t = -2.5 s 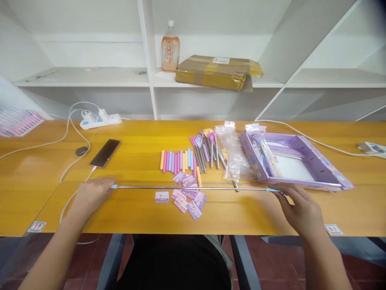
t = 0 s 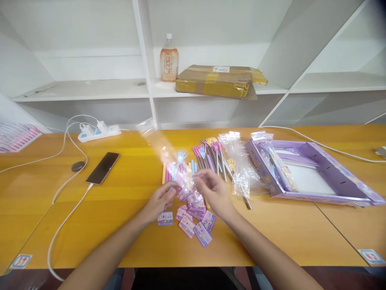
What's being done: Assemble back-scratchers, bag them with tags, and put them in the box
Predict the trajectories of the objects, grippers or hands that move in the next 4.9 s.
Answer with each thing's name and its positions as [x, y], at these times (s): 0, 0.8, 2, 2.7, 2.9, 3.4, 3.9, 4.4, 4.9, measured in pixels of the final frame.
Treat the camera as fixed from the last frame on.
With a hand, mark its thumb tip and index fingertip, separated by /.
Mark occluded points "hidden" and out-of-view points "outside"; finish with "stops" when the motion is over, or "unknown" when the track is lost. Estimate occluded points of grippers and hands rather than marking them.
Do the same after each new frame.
blue telescopic back-scratcher: [175, 177] [181, 184] [185, 188] [183, 196] [180, 197] [185, 191] [185, 190] [184, 194] [170, 182]
clear plastic bag: [164, 151] [153, 178] [134, 174] [151, 178] [147, 182] [144, 176] [152, 168] [162, 169] [148, 165]
right hand: [197, 177]/[196, 177] [179, 205]/[172, 206] [187, 191]/[184, 189] [182, 199]/[178, 199] [181, 201]/[177, 202] [184, 195]/[182, 196] [185, 194]/[183, 194] [182, 197]/[181, 198] [191, 201]/[185, 190]

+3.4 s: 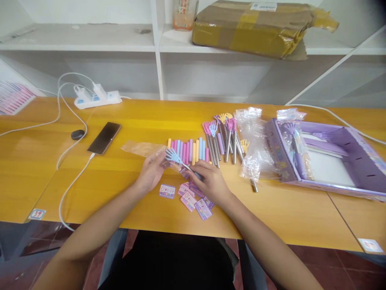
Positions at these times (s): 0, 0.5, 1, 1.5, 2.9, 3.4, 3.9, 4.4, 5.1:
blue telescopic back-scratcher: [189, 168] [189, 167] [187, 171] [174, 158] [172, 147] [176, 145] [181, 143] [182, 202] [182, 220]
clear plastic bag: [145, 150] [154, 141] [165, 144] [149, 138] [169, 139] [173, 137] [179, 132] [181, 194] [184, 217]
left hand: [167, 152]/[170, 155] [164, 149]/[164, 148] [173, 156]/[173, 152] [151, 139]/[152, 140] [184, 167]/[180, 161] [188, 173]/[185, 167] [189, 177]/[186, 174] [178, 160]/[179, 161] [185, 172]/[185, 177]
right hand: [188, 172]/[185, 173] [189, 171]/[186, 171] [186, 174]/[184, 175] [195, 180]/[190, 168] [182, 197]/[184, 165] [186, 178]/[186, 178] [186, 174]/[192, 170] [193, 228]/[195, 222] [197, 177]/[199, 170]

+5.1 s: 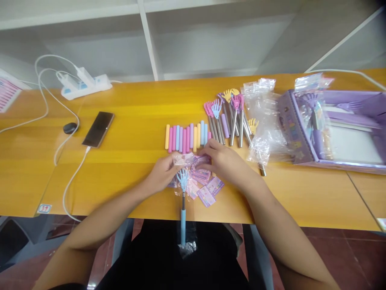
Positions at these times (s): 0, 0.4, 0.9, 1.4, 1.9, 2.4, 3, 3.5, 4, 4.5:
blue telescopic back-scratcher: [183, 209] [182, 217] [181, 218] [185, 218] stops
clear plastic bag: [185, 206] [184, 213] [183, 214] [186, 214] stops
pink and purple paper tag: [202, 160] [200, 162] [198, 159] [190, 157] [191, 162] [189, 162] [189, 164] [189, 166] [188, 168] [185, 171]
left hand: [184, 161]/[184, 165] [181, 155]/[181, 165] [181, 156]/[181, 166] [189, 167]/[188, 164] [187, 166]/[188, 159] [185, 160]/[187, 161] [183, 164]/[187, 162] [188, 165]/[189, 165] [186, 170]/[189, 167] [190, 180]/[188, 175]
right hand: [198, 164]/[199, 157] [198, 161]/[198, 156] [200, 161]/[202, 159] [195, 158]/[196, 155] [196, 165]/[190, 151] [195, 164]/[190, 146] [193, 167]/[187, 155] [194, 165]/[189, 160] [192, 166]/[189, 162] [192, 172]/[188, 165]

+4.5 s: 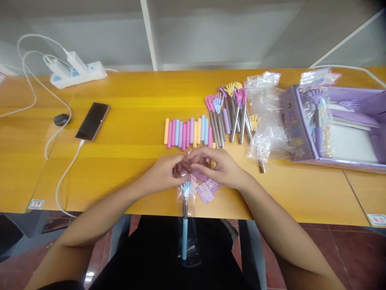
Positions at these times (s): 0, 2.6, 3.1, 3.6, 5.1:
blue telescopic back-scratcher: [185, 217] [339, 124] stops
clear plastic bag: [188, 214] [337, 118] stops
pink and purple paper tag: [186, 168] [346, 74] stops
left hand: [189, 177]/[187, 171] [177, 147]/[187, 157] [176, 146]/[187, 156] [162, 137]/[168, 132] [156, 141]/[156, 130]

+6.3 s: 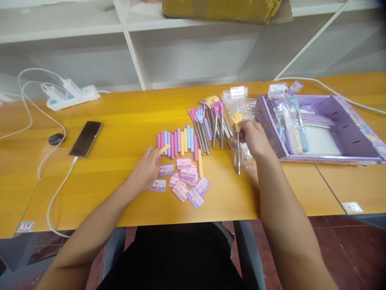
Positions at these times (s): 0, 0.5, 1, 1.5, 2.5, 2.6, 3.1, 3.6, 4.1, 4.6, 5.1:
yellow handle grip: [163, 150] [164, 150] [168, 156] [171, 157] [164, 155] [164, 154] [165, 156] [164, 157] stops
metal rod with yellow claw: [238, 145] [225, 142] [229, 137] [211, 137] [208, 137] [207, 137] [206, 138] [203, 140] [200, 143] stops
left hand: [157, 158]/[164, 152] [160, 157]/[165, 154] [166, 159]/[168, 161] [167, 161]/[169, 164] [163, 159]/[166, 157] stops
right hand: [235, 123]/[239, 132] [236, 117]/[241, 135] [246, 114]/[253, 127] [234, 118]/[235, 131] [230, 123]/[236, 138] [230, 124]/[237, 139] [226, 126]/[234, 139] [221, 130]/[230, 143] [217, 133]/[226, 145] [213, 137]/[222, 147] [215, 133]/[218, 141]

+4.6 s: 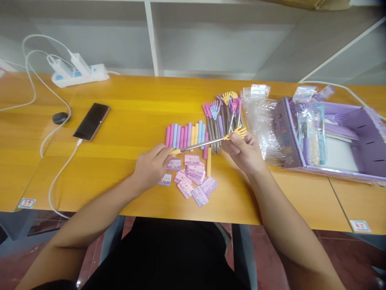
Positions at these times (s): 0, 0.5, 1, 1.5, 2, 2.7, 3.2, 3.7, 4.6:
yellow handle grip: [173, 152] [173, 149] [176, 158] [177, 162] [181, 168] [171, 150] [175, 174] [176, 175] [117, 169]
metal rod with yellow claw: [213, 141] [214, 140] [216, 156] [208, 162] [204, 169] [198, 148] [198, 173] [197, 176] [213, 173]
left hand: [173, 155]/[173, 151] [173, 153]/[173, 148] [177, 161]/[178, 157] [182, 164]/[181, 162] [187, 171]/[185, 166] [178, 152]/[173, 157] [178, 178]/[176, 178] [179, 180]/[183, 174] unknown
right hand: [233, 135]/[238, 147] [235, 131]/[234, 140] [230, 132]/[235, 145] [215, 140]/[224, 154] [210, 146]/[216, 160] [216, 151]/[207, 148] [211, 171]/[204, 171] [208, 177]/[201, 177] [308, 182]/[305, 180]

